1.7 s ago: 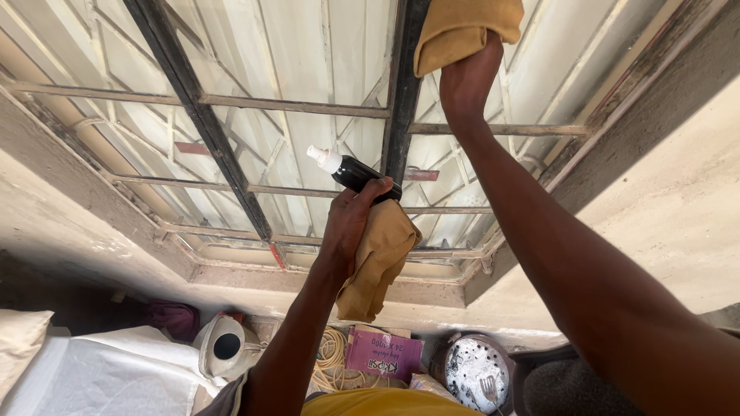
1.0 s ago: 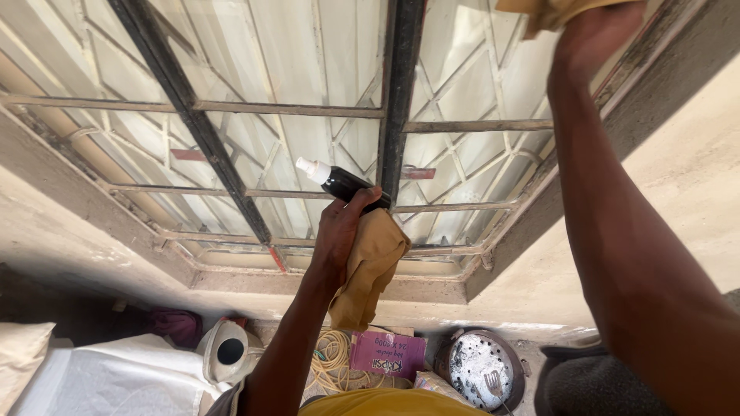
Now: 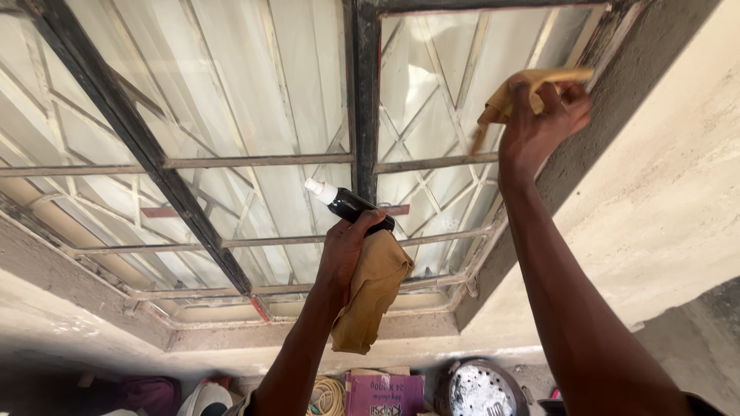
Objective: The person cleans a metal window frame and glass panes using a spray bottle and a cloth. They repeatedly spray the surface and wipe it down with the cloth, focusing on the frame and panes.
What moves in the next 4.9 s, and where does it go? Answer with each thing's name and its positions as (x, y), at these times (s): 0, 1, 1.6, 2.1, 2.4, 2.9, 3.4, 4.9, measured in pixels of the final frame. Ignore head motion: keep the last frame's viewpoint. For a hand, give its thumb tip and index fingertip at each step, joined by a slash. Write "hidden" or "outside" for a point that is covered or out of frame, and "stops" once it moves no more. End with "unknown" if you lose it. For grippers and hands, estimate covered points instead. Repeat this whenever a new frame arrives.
black spray bottle with white nozzle: (347, 205) (356, 202) (363, 206) (360, 209) (361, 210) (366, 217) (352, 220) (339, 223)
tan cloth: (520, 95) (534, 46) (563, 24) (622, 19) (567, 103) (510, 94) (482, 36) (549, 133)
tan cloth: (372, 289) (383, 287) (388, 290) (385, 296) (385, 295) (386, 302) (375, 303) (362, 307)
left hand: (376, 211)/(389, 220) (386, 209)/(395, 216) (392, 212)/(399, 222) (389, 215)/(398, 225) (389, 218)/(398, 226) (394, 224)/(398, 230) (381, 227)/(388, 234) (367, 232)/(373, 240)
right hand: (523, 83)/(531, 88) (527, 36)/(557, 28) (546, 43)/(559, 26) (606, 39)/(615, 24) (570, 98)/(579, 91) (511, 104)/(525, 89) (503, 63)/(520, 61) (542, 138)/(549, 135)

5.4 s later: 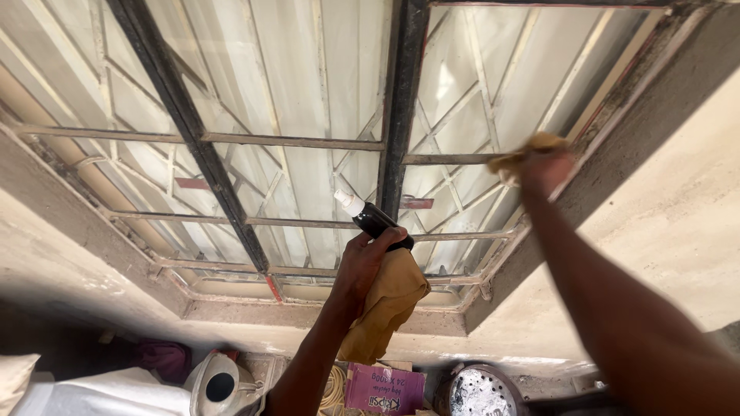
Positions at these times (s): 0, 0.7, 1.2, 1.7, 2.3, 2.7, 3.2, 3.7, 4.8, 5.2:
black spray bottle with white nozzle: (372, 220) (360, 219) (352, 228) (337, 230) (317, 234) (309, 238) (337, 236) (343, 238) stops
tan cloth: (530, 153) (457, 155) (450, 159) (409, 135) (414, 144) (468, 121) (441, 155) (457, 184) (455, 210) (464, 190)
tan cloth: (385, 304) (376, 300) (369, 311) (357, 313) (343, 315) (337, 319) (359, 319) (362, 320) stops
left hand: (399, 229)/(402, 238) (387, 227)/(391, 238) (379, 237)/(384, 246) (365, 238)/(370, 247) (347, 242)/(356, 248) (338, 242)/(348, 252) (363, 243)/(370, 252) (371, 247)/(377, 253) stops
right hand: (531, 145)/(550, 143) (468, 148)/(475, 144) (449, 153)/(458, 148) (421, 124)/(422, 112) (430, 135)/(437, 126) (467, 115)/(481, 105) (496, 141)/(470, 136) (467, 163)/(473, 151) (470, 196)/(464, 196) (469, 192)/(470, 183)

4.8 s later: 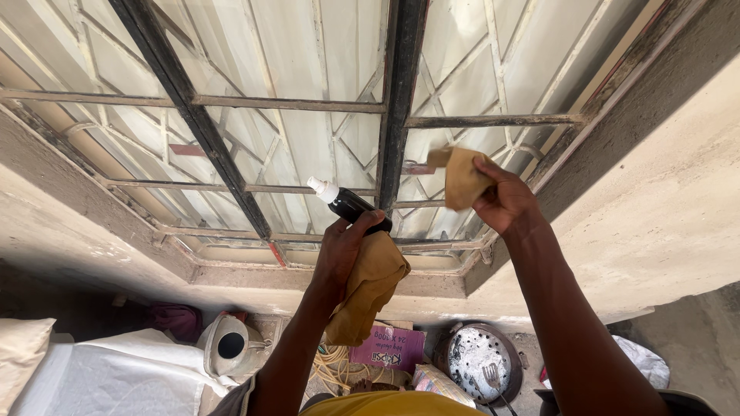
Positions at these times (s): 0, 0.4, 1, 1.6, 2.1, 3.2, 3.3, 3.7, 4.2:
black spray bottle with white nozzle: (348, 205) (348, 207) (340, 205) (331, 202) (329, 200) (333, 200) (328, 200) (343, 201) (350, 203)
tan cloth: (462, 174) (472, 153) (544, 84) (434, 75) outside (471, 108) (520, 98) (430, 108) (501, 100)
tan cloth: (368, 287) (367, 287) (361, 285) (356, 283) (354, 281) (355, 282) (351, 283) (362, 283) (364, 285)
left hand: (376, 213)/(382, 223) (374, 214)/(382, 222) (367, 212)/(376, 219) (359, 210)/(367, 218) (357, 206)/(367, 216) (360, 207)/(368, 216) (356, 208)/(365, 216) (370, 210)/(376, 218) (376, 213)/(381, 221)
right hand: (478, 159)/(472, 160) (478, 154)/(479, 145) (551, 83)/(560, 69) (454, 74)/(452, 74) outside (476, 112)/(478, 102) (524, 102)/(521, 98) (436, 113)/(444, 101) (492, 99)/(499, 95)

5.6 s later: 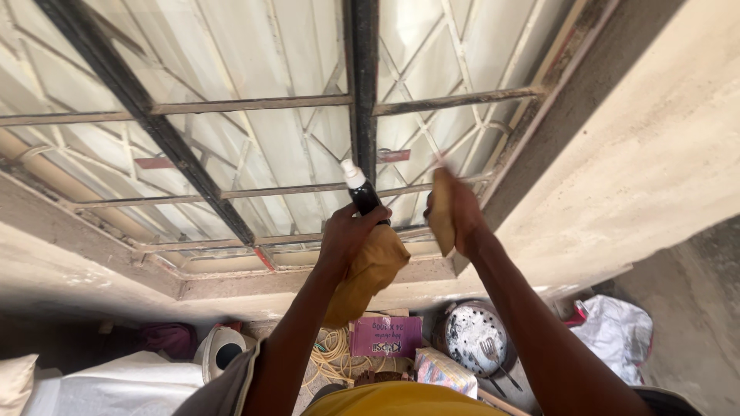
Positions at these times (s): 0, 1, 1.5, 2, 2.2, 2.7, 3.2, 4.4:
black spray bottle with white nozzle: (364, 194) (434, 190) (418, 205) (422, 204) (411, 200) (412, 189) (431, 189) (498, 163)
tan cloth: (442, 210) (420, 214) (409, 230) (370, 263) (353, 267) (334, 273) (336, 270) (330, 272)
tan cloth: (368, 273) (409, 289) (399, 299) (355, 325) (344, 330) (331, 335) stops
left hand: (385, 213)/(378, 217) (414, 222)/(418, 227) (407, 244)/(408, 244) (359, 271)/(361, 274) (343, 276)/(346, 277) (324, 283)/(326, 285) (327, 279)/(329, 281) (322, 286)/(324, 286)
right hand: (442, 165)/(426, 189) (420, 198)/(425, 195) (413, 205)/(418, 210) (444, 160)/(416, 184) (418, 155)/(406, 177) (415, 148)/(406, 159) (434, 148)/(426, 164) (506, 125)/(497, 132)

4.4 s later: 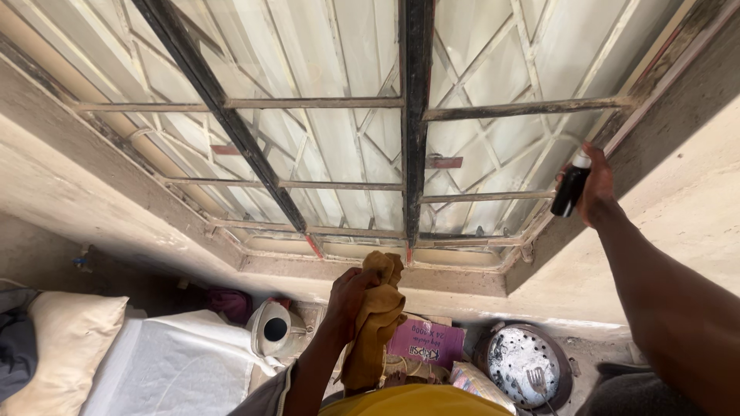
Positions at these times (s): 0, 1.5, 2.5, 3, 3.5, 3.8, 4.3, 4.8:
black spray bottle with white nozzle: (570, 186) (457, 227) (553, 230) (548, 235) (486, 220) (510, 230) (527, 223) (521, 225)
tan cloth: (383, 269) (356, 262) (359, 265) (386, 254) (455, 207) (467, 187) (500, 206) (490, 192)
tan cloth: (372, 329) (351, 326) (352, 331) (375, 318) (424, 275) (434, 261) (446, 282) (454, 278)
left hand: (373, 280)/(375, 281) (349, 275)/(349, 277) (351, 274)/(352, 275) (376, 263)/(378, 263) (434, 216)/(441, 216) (450, 194)/(458, 195) (485, 235)/(474, 201) (470, 204)/(480, 201)
right hand: (584, 146)/(572, 154) (444, 197)/(446, 213) (552, 191)/(548, 205) (546, 193)/(539, 209) (491, 192)/(478, 196) (508, 203)/(493, 205) (516, 196)/(503, 194) (509, 196)/(502, 189)

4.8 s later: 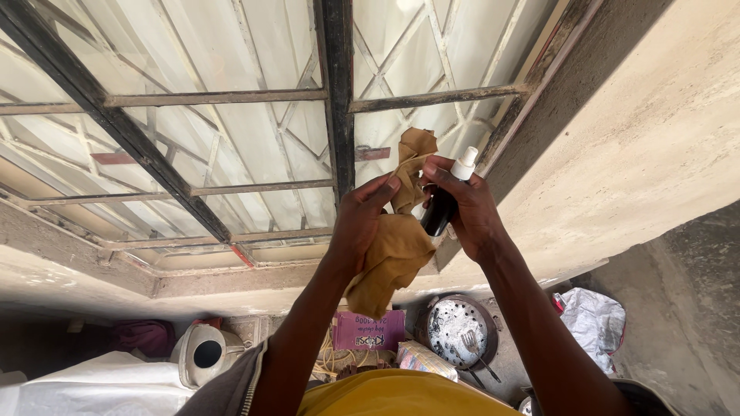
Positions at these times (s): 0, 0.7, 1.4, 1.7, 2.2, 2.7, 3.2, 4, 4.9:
black spray bottle with white nozzle: (446, 198) (470, 197) (459, 208) (424, 209) (414, 222) (408, 230) (407, 225) (426, 197) (375, 238)
tan cloth: (413, 168) (410, 167) (398, 157) (395, 153) (418, 168) (423, 129) (421, 166) (412, 153) (420, 176)
tan cloth: (388, 261) (376, 244) (366, 229) (364, 234) (334, 222) (365, 211) (334, 212) (360, 289) (361, 315)
left hand: (394, 182)/(405, 177) (356, 162)/(367, 170) (379, 126)/(378, 138) (390, 123)/(388, 130) (375, 127)/(380, 125) (385, 121)/(392, 84) (369, 136)/(368, 123) (405, 237)/(397, 197) (387, 267)/(388, 253)
right hand: (431, 170)/(425, 163) (458, 180)/(461, 177) (441, 186)/(447, 189) (412, 194)/(408, 188) (434, 181)/(414, 172) (425, 192)/(405, 166) (428, 196)/(407, 163) (423, 187)/(416, 175) (453, 173)/(438, 163)

